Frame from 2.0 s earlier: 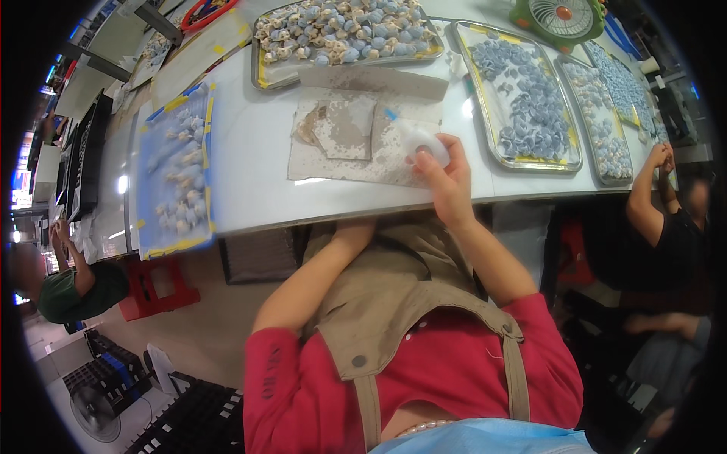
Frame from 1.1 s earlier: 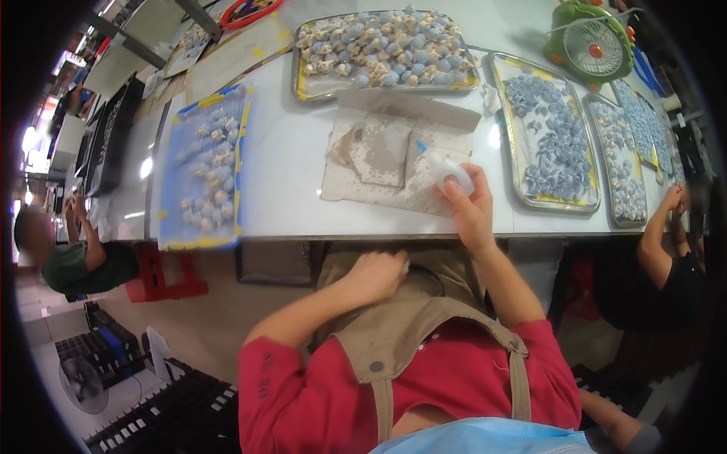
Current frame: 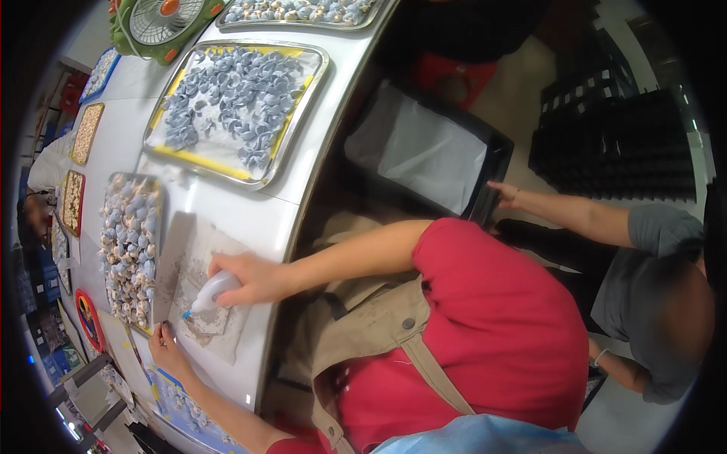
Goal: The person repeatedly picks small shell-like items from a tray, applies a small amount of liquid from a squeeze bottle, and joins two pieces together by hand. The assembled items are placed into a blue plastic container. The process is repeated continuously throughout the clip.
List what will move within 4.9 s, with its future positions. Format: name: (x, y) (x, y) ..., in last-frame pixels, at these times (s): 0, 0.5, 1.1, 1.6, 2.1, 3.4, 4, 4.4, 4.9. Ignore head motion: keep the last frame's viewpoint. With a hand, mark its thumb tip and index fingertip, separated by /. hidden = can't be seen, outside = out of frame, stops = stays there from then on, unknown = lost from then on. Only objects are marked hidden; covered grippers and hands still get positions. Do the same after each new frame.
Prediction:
small beige and blue shell-like figurine: hidden hidden (240, 343) (272, 334) (274, 329) (274, 309) (276, 296) (280, 304) (289, 310)
left hand: (162, 327)/(159, 326) (181, 358)/(178, 352) (251, 338)/(235, 326) (284, 334)/(268, 323) (283, 331)/(268, 318) (270, 310)/(259, 296) (278, 287)/(267, 274) (280, 295)/(269, 282) (297, 317)/(284, 298)

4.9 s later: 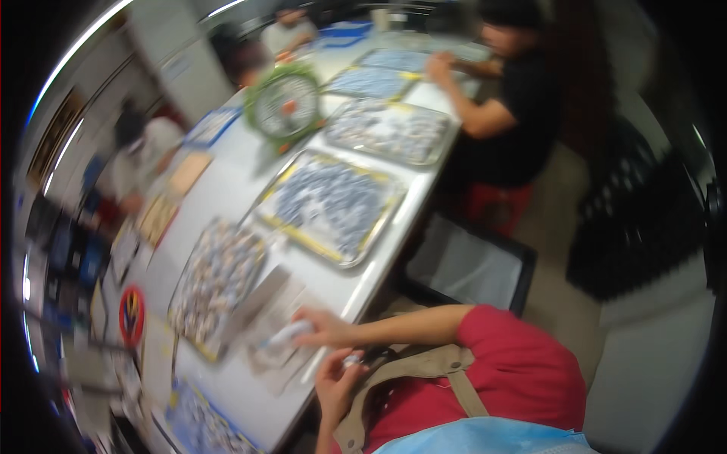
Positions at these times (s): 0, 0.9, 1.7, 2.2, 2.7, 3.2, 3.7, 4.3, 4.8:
white squeeze bottle with blue nozzle: (289, 333) (303, 312) (306, 326) (293, 328) (293, 329) (300, 328) (315, 324) (324, 315) (292, 327)
small beige and blue shell-like figurine: (352, 360) (347, 381) (340, 376) (276, 389) (312, 368) (324, 369) (332, 368) (323, 371) (342, 368)
left hand: (357, 366)/(351, 351) (355, 382)/(345, 371) (346, 378)/(336, 366) (280, 388)/(269, 384) (315, 369)/(302, 360) (328, 370)/(315, 361) (339, 371)/(326, 358) (330, 376)/(316, 364) (348, 371)/(333, 354)
right hand: (299, 340)/(295, 324) (308, 312)/(301, 300) (312, 329)/(307, 317) (303, 337)/(300, 323) (301, 341)/(296, 324) (309, 337)/(304, 322) (322, 325)/(316, 313) (323, 313)/(317, 306) (298, 337)/(294, 320)

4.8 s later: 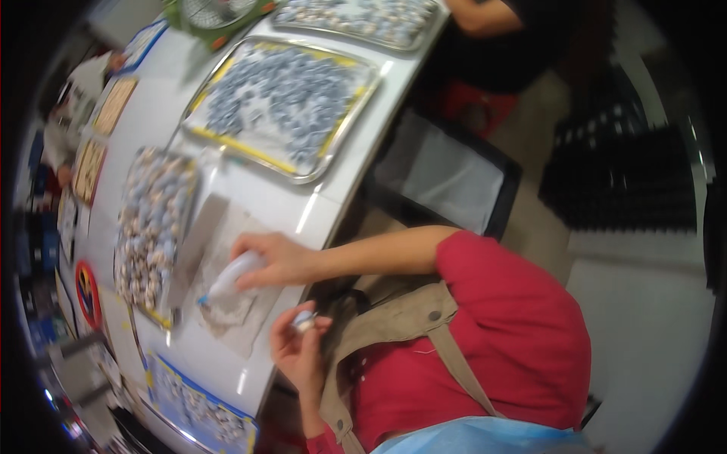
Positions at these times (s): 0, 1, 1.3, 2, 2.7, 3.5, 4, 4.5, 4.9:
white squeeze bottle with blue nozzle: (234, 274) (226, 257) (226, 259) (229, 257) (230, 259) (293, 261) (299, 277) (304, 304) (301, 309)
small beige and blue shell-like figurine: (304, 322) hidden hidden hidden (301, 311) (286, 322) (293, 326) stops
left hand: (313, 326)/(290, 304) (419, 211)/(418, 177) (417, 211)/(415, 176) (419, 212)/(412, 198) (308, 317)/(293, 295) (293, 328)/(276, 309) (306, 333)/(285, 318) stops
right hand: (244, 286)/(236, 263) (235, 274)/(222, 252) (236, 270)/(224, 250) (238, 269)/(228, 247) (242, 270)/(231, 251) (307, 262)/(293, 243) (313, 277)/(301, 249) (319, 311)/(302, 278) (315, 317)/(298, 284)

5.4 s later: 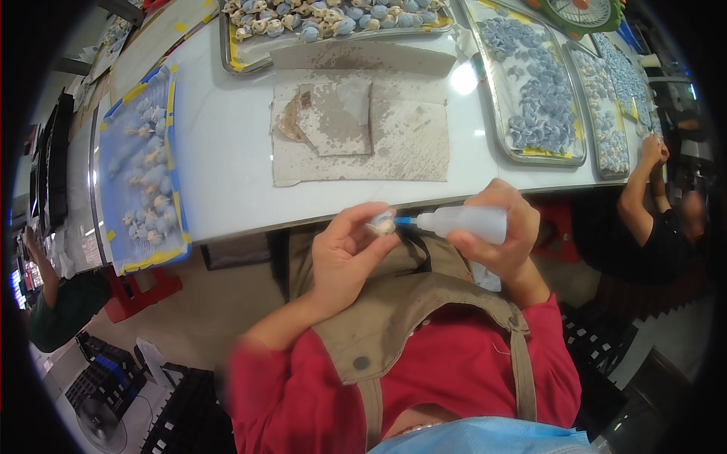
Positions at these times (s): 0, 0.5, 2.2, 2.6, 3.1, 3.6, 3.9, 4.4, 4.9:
white squeeze bottle with blue nozzle: (463, 222) (465, 221) (415, 112) stops
small beige and blue shell-like figurine: (383, 222) (381, 220) (318, 196) (397, 200) (395, 214) (392, 217) (402, 226) (407, 251) (388, 242)
small blue shell-like cap piece: hidden hidden hidden (455, 187) (399, 212) (395, 216) (403, 227) (406, 253) (387, 243)
left hand: (392, 242)/(383, 207) (388, 235)/(378, 205) (322, 206)/(304, 179) (402, 227)/(390, 182) (402, 231)/(392, 188) (399, 231)/(395, 200) (403, 240)/(405, 205) (410, 270)/(414, 237) (386, 261)/(389, 229)
right hand: (447, 235)/(474, 203) (449, 231)/(475, 203) (503, 76)/(503, 69) (457, 192)/(456, 169) (411, 229)/(418, 210) (416, 227)/(418, 218) (417, 232)/(418, 201) (409, 265)/(393, 223) (396, 263)/(376, 216)

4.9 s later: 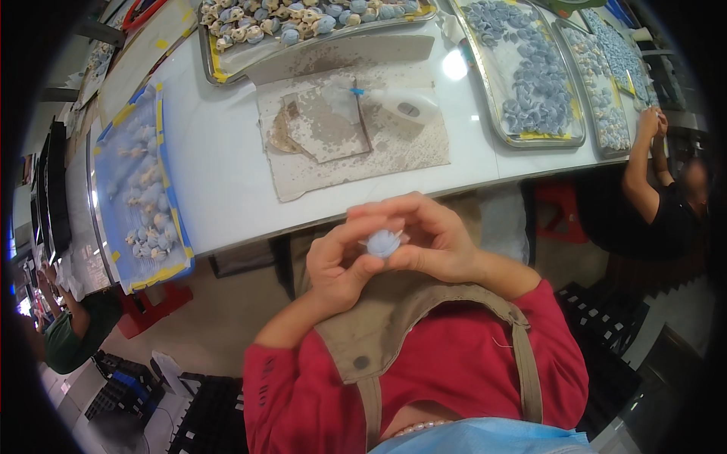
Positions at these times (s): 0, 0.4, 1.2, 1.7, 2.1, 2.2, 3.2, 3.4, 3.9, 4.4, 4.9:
white squeeze bottle with blue nozzle: (403, 107) (403, 107) (403, 107) (403, 107) (397, 100) (398, 107) (449, 219) (446, 219) (453, 210) (451, 195) (402, 101)
small beige and blue shell-like figurine: hidden hidden hidden hidden (314, 174) (349, 192) (368, 216) (367, 216) (367, 212) (359, 210) (374, 207)
left hand: (384, 262)/(384, 229) (399, 258)/(396, 222) (139, 191)/(129, 183) (238, 45)/(246, 25) (323, 175)/(319, 145) (352, 202)/(348, 170) (380, 234)/(364, 199) (382, 232)/(366, 197) (378, 228)/(363, 199) (367, 224)/(354, 195) (373, 225)/(373, 193)
right hand: (394, 263)/(370, 217) (406, 247)/(377, 208) (429, 133)/(423, 119) (434, 120)/(439, 89) (412, 109)/(419, 85) (406, 121)/(414, 99) (434, 229)/(457, 199) (432, 227)/(455, 198) (438, 220)/(461, 191) (439, 201)/(457, 172) (463, 75)/(466, 69)

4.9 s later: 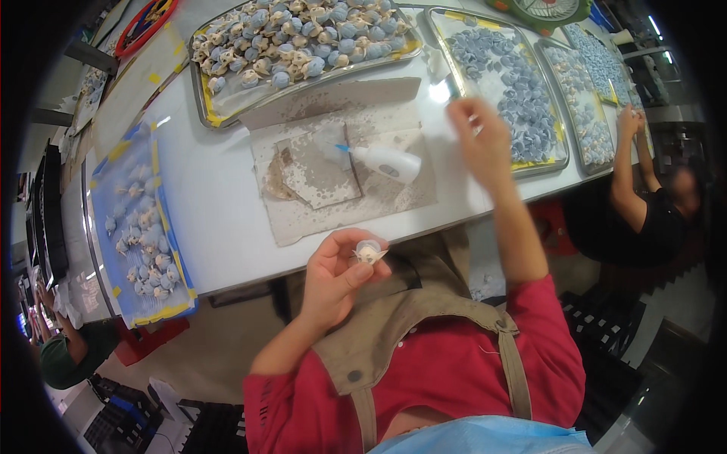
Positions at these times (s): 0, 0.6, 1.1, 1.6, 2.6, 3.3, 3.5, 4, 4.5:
small beige and blue shell-like figurine: (368, 251) (390, 235) (380, 239) (374, 250) (382, 252) (385, 260) (389, 268) (391, 278) (382, 268)
small blue shell-like cap piece: hidden hidden (387, 234) (378, 247) (383, 251) (385, 260) (389, 269) (390, 279) (381, 269)
left hand: (368, 268)/(366, 237) (395, 253)/(386, 220) (392, 254)/(378, 215) (387, 263)/(373, 225) (390, 265)/(381, 230) (384, 275)/(377, 238) (388, 287)/(385, 248) (390, 296)/(395, 264) (387, 290)/(379, 248)
right hand: (449, 114)/(452, 106) (497, 98)/(497, 90) (406, 237)/(406, 232) (398, 257)/(395, 244) (401, 263)/(403, 251) (396, 271)/(392, 222) (394, 290)/(368, 240) (393, 300)/(367, 259) (395, 280)/(363, 243)

